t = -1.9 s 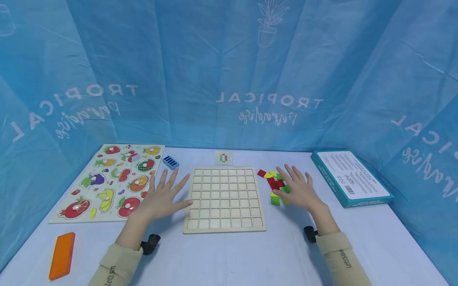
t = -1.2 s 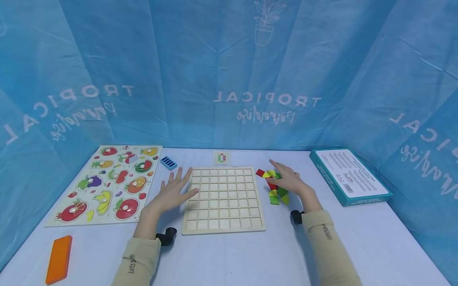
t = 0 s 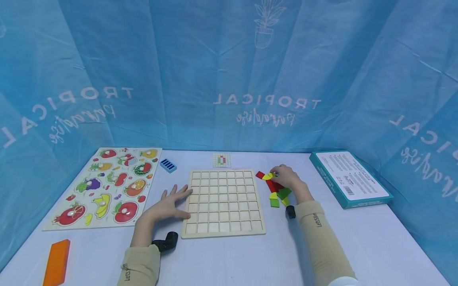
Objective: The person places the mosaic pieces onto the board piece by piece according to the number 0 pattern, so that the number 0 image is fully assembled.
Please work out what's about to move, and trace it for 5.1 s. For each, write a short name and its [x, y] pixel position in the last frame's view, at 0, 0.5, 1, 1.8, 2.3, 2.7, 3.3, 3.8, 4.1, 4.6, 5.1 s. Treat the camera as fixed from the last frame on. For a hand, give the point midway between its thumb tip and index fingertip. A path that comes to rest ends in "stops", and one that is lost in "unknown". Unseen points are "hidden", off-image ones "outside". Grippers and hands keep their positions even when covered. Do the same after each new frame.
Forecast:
yellow triangle tile: [271, 174] [272, 176] [274, 178] [269, 173] [265, 171] [263, 171] [255, 169] [249, 169] [246, 168] [240, 169] [231, 170]
right hand: [265, 177] [267, 179] [267, 177] [264, 171] [260, 170] [257, 169] [250, 168] [243, 167] [241, 166] [235, 165] [226, 167]

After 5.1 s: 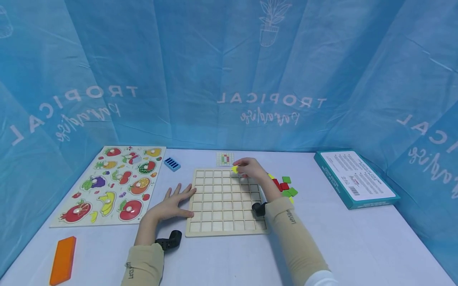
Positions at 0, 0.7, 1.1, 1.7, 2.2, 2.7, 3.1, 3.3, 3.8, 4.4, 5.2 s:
yellow triangle tile: [235, 169] [220, 177] [218, 180] stops
right hand: [230, 166] [216, 175] [213, 178] [213, 181] [211, 179] [219, 173] [230, 170] [234, 169] [244, 170] [253, 169] [262, 174]

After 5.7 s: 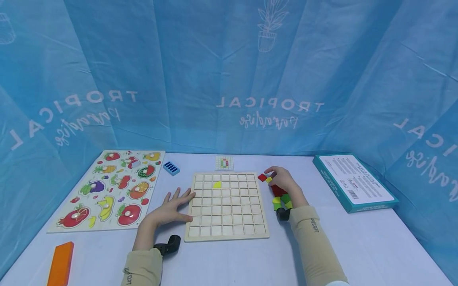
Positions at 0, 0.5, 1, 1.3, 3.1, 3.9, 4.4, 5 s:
yellow triangle tile: [269, 180] [267, 178] [267, 176] [263, 174] [245, 172] [235, 179] [234, 184] [233, 185]
right hand: [261, 178] [261, 175] [260, 174] [258, 174] [241, 171] [232, 178] [230, 182] [230, 185]

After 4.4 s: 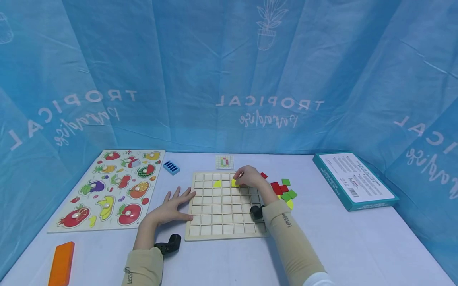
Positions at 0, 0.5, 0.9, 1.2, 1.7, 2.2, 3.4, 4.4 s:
right hand: [230, 181] [230, 184] [235, 178] [244, 174] [253, 173] [258, 174] [269, 182] [268, 182]

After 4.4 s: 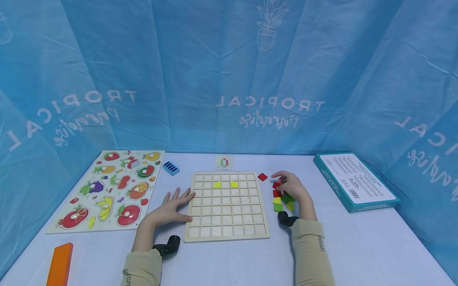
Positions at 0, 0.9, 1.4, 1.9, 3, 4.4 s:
red square tile: [276, 184] [269, 173] [263, 173] [256, 175] [229, 179] [225, 184]
right hand: [269, 183] [266, 173] [260, 171] [253, 172] [226, 176] [223, 182]

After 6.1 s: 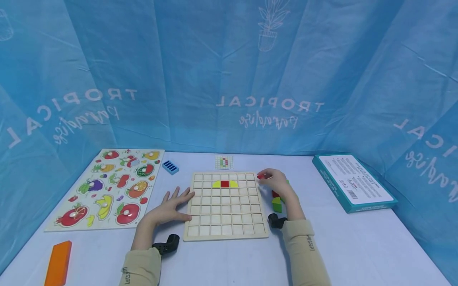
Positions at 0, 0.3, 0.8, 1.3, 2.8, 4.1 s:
red square tile: [276, 194] [276, 194] [276, 194] [275, 193] [270, 183] [252, 184]
right hand: [253, 178] [261, 181] [268, 187] [269, 192] [265, 181] [248, 181]

